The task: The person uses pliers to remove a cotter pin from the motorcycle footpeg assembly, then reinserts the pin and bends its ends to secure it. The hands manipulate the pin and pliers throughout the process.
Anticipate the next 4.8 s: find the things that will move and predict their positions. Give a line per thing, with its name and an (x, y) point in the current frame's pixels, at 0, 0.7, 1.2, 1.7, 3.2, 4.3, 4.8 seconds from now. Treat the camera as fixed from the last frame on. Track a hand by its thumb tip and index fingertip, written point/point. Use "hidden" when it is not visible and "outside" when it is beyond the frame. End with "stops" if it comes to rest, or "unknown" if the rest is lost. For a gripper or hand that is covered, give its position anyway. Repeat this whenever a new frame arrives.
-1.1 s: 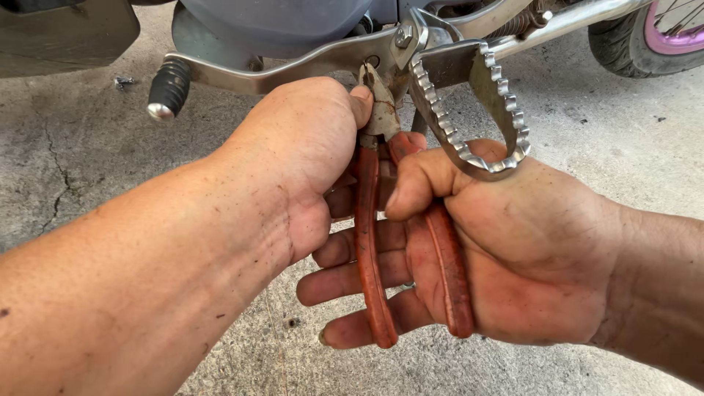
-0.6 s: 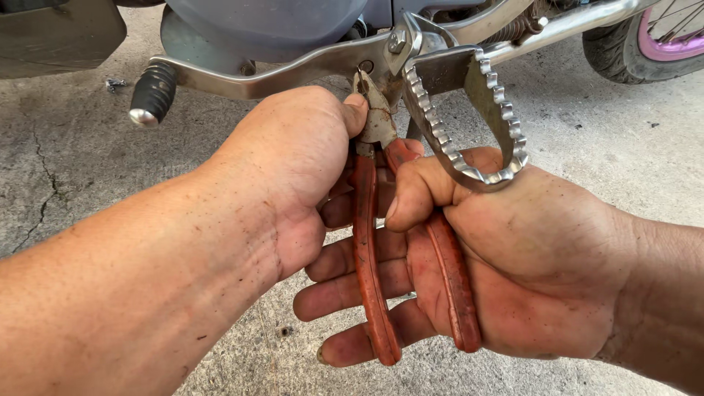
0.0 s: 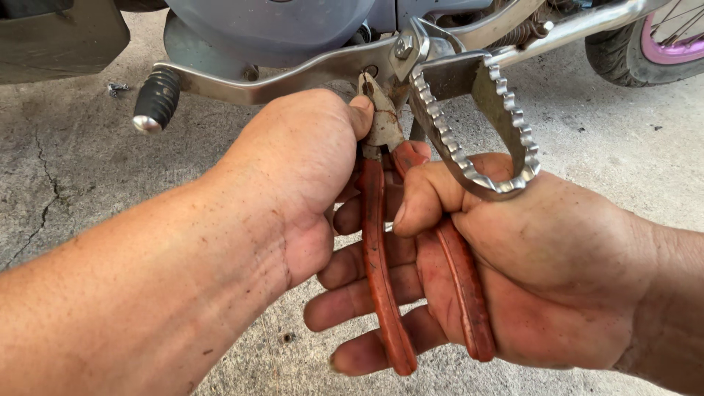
red-handled pliers: (400, 202) (416, 208) (416, 211) (411, 203) (421, 188) (428, 196) (418, 194)
small metal cotter pin: (366, 80) (365, 76) (370, 75) (369, 75) (362, 63) (367, 78) (369, 71)
left hand: (363, 98)/(405, 124) (359, 108)/(404, 125) (363, 101)/(404, 125) (365, 95)/(401, 125) (400, 128)/(449, 157) (406, 130)/(438, 178) (364, 103)/(405, 154)
right hand: (406, 199)/(341, 227) (419, 213)/(362, 249) (424, 212)/(344, 216) (421, 200)/(361, 224) (421, 226)/(424, 249) (435, 234)/(399, 215) (436, 263)/(395, 281)

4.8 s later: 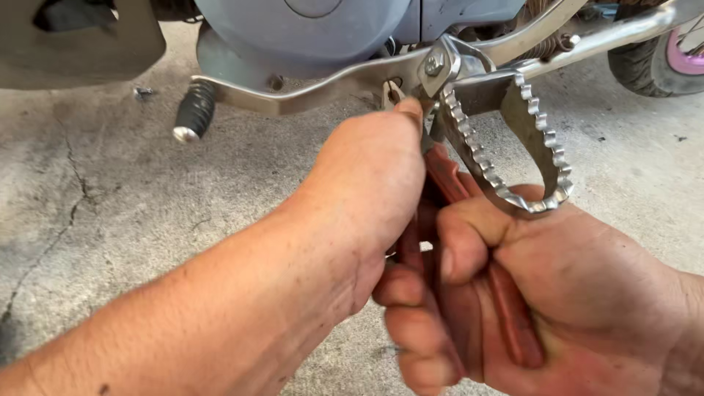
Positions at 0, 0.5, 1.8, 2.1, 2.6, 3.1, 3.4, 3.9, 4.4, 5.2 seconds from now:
red-handled pliers: (439, 211) (431, 220) (432, 211) (431, 213) (438, 209) (435, 216) (435, 220) (443, 211) (447, 214) (453, 222)
left hand: (386, 119)/(426, 170) (389, 109)/(429, 164) (389, 104)/(432, 159) (392, 103)/(434, 160) (397, 104)/(438, 163) (396, 100)/(437, 157) (398, 97)/(439, 154) (394, 101)/(438, 162) (417, 122)/(463, 165) (424, 74)/(456, 140)
right hand: (457, 282)/(415, 299) (449, 282)/(384, 293) (452, 271)/(399, 244) (453, 269)/(391, 245) (463, 264)/(393, 245) (463, 275)/(379, 267) (463, 281)/(379, 288) (447, 248)/(448, 252) (458, 268)/(433, 257) (476, 265)/(363, 245)

